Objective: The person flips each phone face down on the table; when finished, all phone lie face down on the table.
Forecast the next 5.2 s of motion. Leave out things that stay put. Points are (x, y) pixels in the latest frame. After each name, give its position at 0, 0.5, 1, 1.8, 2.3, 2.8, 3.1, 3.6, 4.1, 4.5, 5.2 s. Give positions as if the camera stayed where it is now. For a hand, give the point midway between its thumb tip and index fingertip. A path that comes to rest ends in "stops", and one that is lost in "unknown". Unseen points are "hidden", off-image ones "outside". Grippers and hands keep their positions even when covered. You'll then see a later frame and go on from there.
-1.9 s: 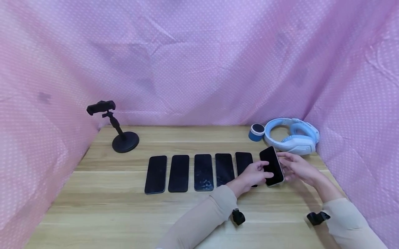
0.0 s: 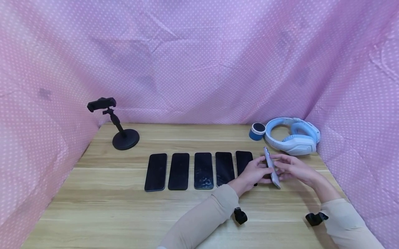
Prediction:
left hand: (273, 164) (269, 168) (268, 170) (269, 172) (262, 170) (244, 163) (240, 162) (244, 161) (246, 163) stops
right hand: (273, 162) (274, 165) (274, 166) (274, 165) (274, 161) (259, 159) (255, 160) stops

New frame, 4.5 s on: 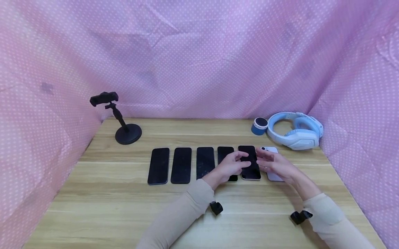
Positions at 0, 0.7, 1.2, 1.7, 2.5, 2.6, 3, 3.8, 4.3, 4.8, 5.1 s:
right hand: (257, 156) (256, 154) (258, 151) (259, 151) (253, 154) (252, 154) (251, 154) (250, 152) (249, 154) (250, 158) (251, 160)

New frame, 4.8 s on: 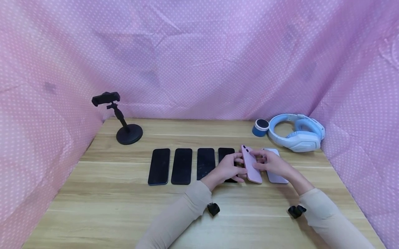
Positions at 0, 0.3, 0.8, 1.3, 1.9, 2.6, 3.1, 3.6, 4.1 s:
left hand: (246, 163) (245, 164) (246, 164) (246, 164) (236, 163) (228, 159) stops
right hand: (251, 160) (252, 161) (253, 162) (253, 161) (248, 154) (235, 159) stops

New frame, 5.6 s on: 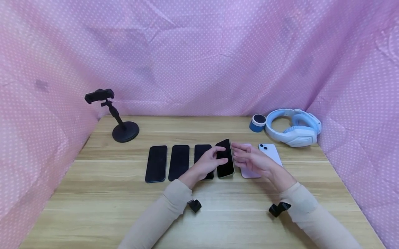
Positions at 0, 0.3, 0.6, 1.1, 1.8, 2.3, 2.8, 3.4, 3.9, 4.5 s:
right hand: (233, 149) (232, 149) (232, 148) (233, 149) (226, 152) (225, 152) (225, 152) (224, 154) (225, 157) (226, 160)

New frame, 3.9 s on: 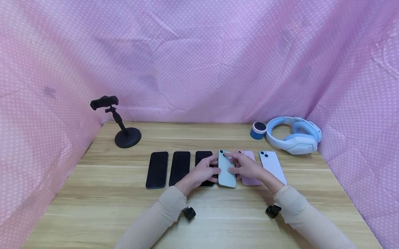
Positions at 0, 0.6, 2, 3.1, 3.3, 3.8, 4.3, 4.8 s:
left hand: (220, 163) (223, 166) (203, 159) (203, 159) (203, 160) (203, 160) (202, 162) (201, 163)
right hand: (225, 163) (226, 166) (211, 158) (210, 160) (210, 160) (210, 158) (209, 155) (209, 153)

